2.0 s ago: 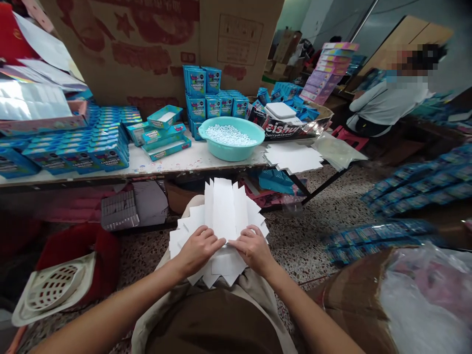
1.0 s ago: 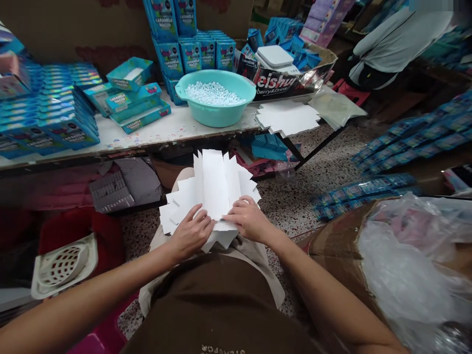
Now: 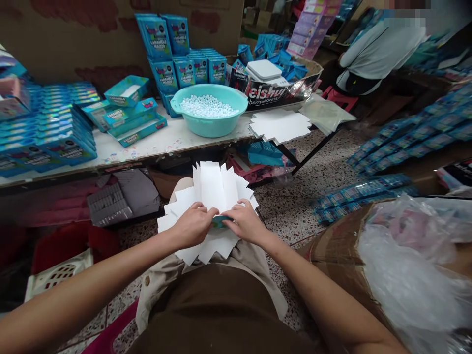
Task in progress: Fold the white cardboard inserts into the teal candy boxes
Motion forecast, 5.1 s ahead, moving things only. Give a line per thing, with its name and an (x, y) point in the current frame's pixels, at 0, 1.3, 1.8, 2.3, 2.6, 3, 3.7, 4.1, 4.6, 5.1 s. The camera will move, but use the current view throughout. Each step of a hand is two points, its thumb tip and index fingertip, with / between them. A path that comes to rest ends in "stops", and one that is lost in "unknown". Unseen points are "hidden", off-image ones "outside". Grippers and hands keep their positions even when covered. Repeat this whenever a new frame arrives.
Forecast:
teal and white cardboard candy box blank: (215, 194) (215, 200) (204, 217) (200, 215) (197, 219) (203, 212) (206, 207) (208, 203) (207, 205) (208, 200)
left hand: (211, 222)/(216, 217) (220, 236)/(217, 236) (193, 192)/(201, 184) unknown
right hand: (223, 221)/(220, 219) (223, 231)/(223, 231) (248, 207)/(238, 209) (227, 224)/(213, 217) (224, 228)/(213, 227) (225, 232)/(219, 232) (228, 227)/(224, 228) (218, 229)/(212, 229) (220, 221)/(216, 223) (225, 230)/(213, 230)

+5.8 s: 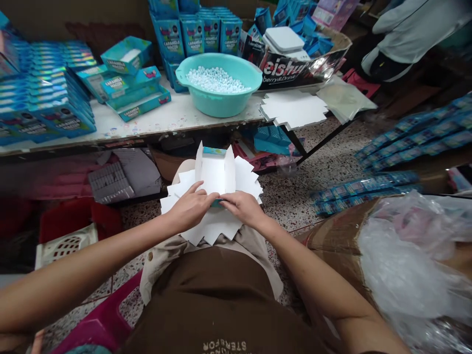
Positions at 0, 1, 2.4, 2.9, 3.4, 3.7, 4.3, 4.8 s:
teal and white cardboard candy box blank: (214, 175) (217, 175) (211, 188) (208, 175) (206, 174) (206, 172) (205, 174) (202, 158)
left hand: (205, 203)/(217, 198) (219, 207)/(214, 208) (191, 210)/(198, 203) (194, 189)/(197, 188) (195, 190)/(195, 192) (200, 189)/(193, 190) (204, 184)/(192, 191) (194, 170)/(188, 158)
right hand: (222, 203)/(217, 200) (225, 206)/(223, 207) (224, 204)/(220, 200) (219, 182)/(218, 184) (219, 189)/(217, 187) (218, 189)/(223, 187) (214, 189)/(223, 190) (188, 189)/(186, 182)

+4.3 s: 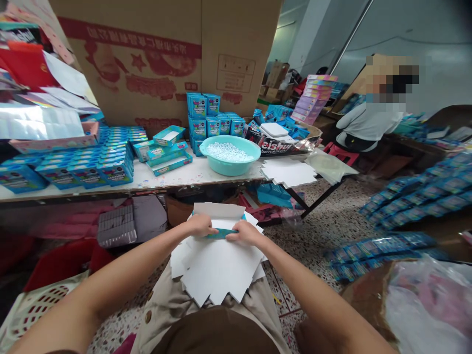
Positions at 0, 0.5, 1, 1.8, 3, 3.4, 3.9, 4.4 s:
teal and white cardboard candy box blank: (220, 222) (220, 208) (209, 233) (218, 225) (218, 225) (217, 227) (189, 205) (205, 196)
left hand: (218, 232)/(207, 237) (212, 218)/(207, 207) (207, 215)/(217, 199) (200, 230)/(203, 227) (208, 237)/(201, 233) (210, 237)/(199, 235) (173, 215)/(170, 217) (175, 206)/(193, 204)
right hand: (227, 238)/(235, 239) (206, 235)/(204, 229) (233, 242)/(229, 240) (235, 233)/(232, 233) (223, 238)/(226, 241) (222, 238)/(229, 240) (235, 235)/(234, 226) (236, 209)/(240, 200)

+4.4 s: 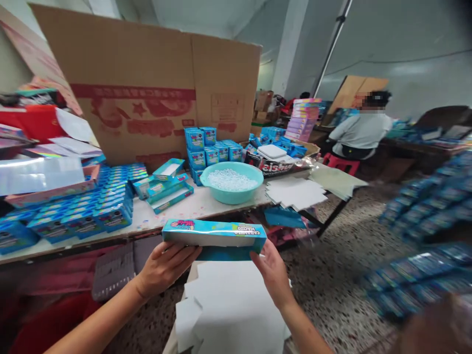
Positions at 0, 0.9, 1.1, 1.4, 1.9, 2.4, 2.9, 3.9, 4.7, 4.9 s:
teal and white cardboard candy box blank: (215, 239) (150, 166) (167, 171) stops
teal and white cardboard candy box blank: (232, 305) (232, 305) (232, 305) (242, 285) (250, 305) (244, 302) (246, 300) (239, 308) (241, 297) (242, 298)
left hand: (181, 257)/(202, 252) (158, 164)/(153, 159) (180, 192)/(180, 185) (231, 304)/(230, 279) (223, 296)/(216, 272) (222, 256)/(224, 250) (241, 351)/(243, 316) (200, 316)/(216, 311) (208, 325)/(211, 323) (218, 323)/(217, 328)

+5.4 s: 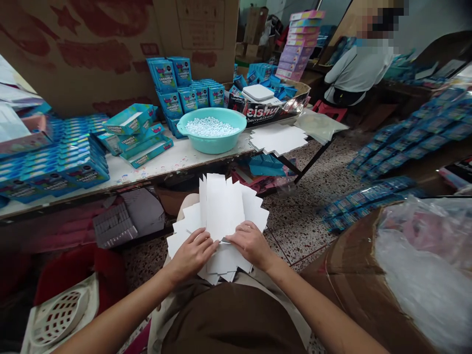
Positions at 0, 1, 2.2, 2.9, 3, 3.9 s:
teal and white cardboard candy box blank: (220, 216) (223, 216) (218, 211) (220, 214) (220, 215) (211, 221)
left hand: (213, 252)/(219, 242) (218, 259)/(223, 256) unknown
right hand: (230, 239)/(225, 239) (238, 260)/(228, 257) (224, 238)/(227, 245) (227, 248)/(226, 249) (229, 251)/(228, 248) (213, 250)/(208, 242)

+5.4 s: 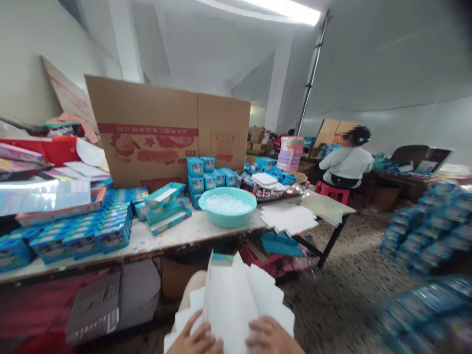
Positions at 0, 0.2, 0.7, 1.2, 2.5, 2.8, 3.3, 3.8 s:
teal and white cardboard candy box blank: (229, 305) (233, 313) (235, 316) (235, 304) (242, 294) (238, 299) (239, 298) (235, 305)
left hand: outside/(226, 342) outside/(229, 339) outside/(232, 348) outside (240, 350)/(241, 344) outside (209, 311)/(215, 313) (216, 340)/(222, 332)
right hand: (247, 353)/outside outside (264, 343)/(259, 347) outside (254, 345)/(253, 351) (249, 348)/outside (262, 313)/(257, 316) (256, 343)/(248, 329)

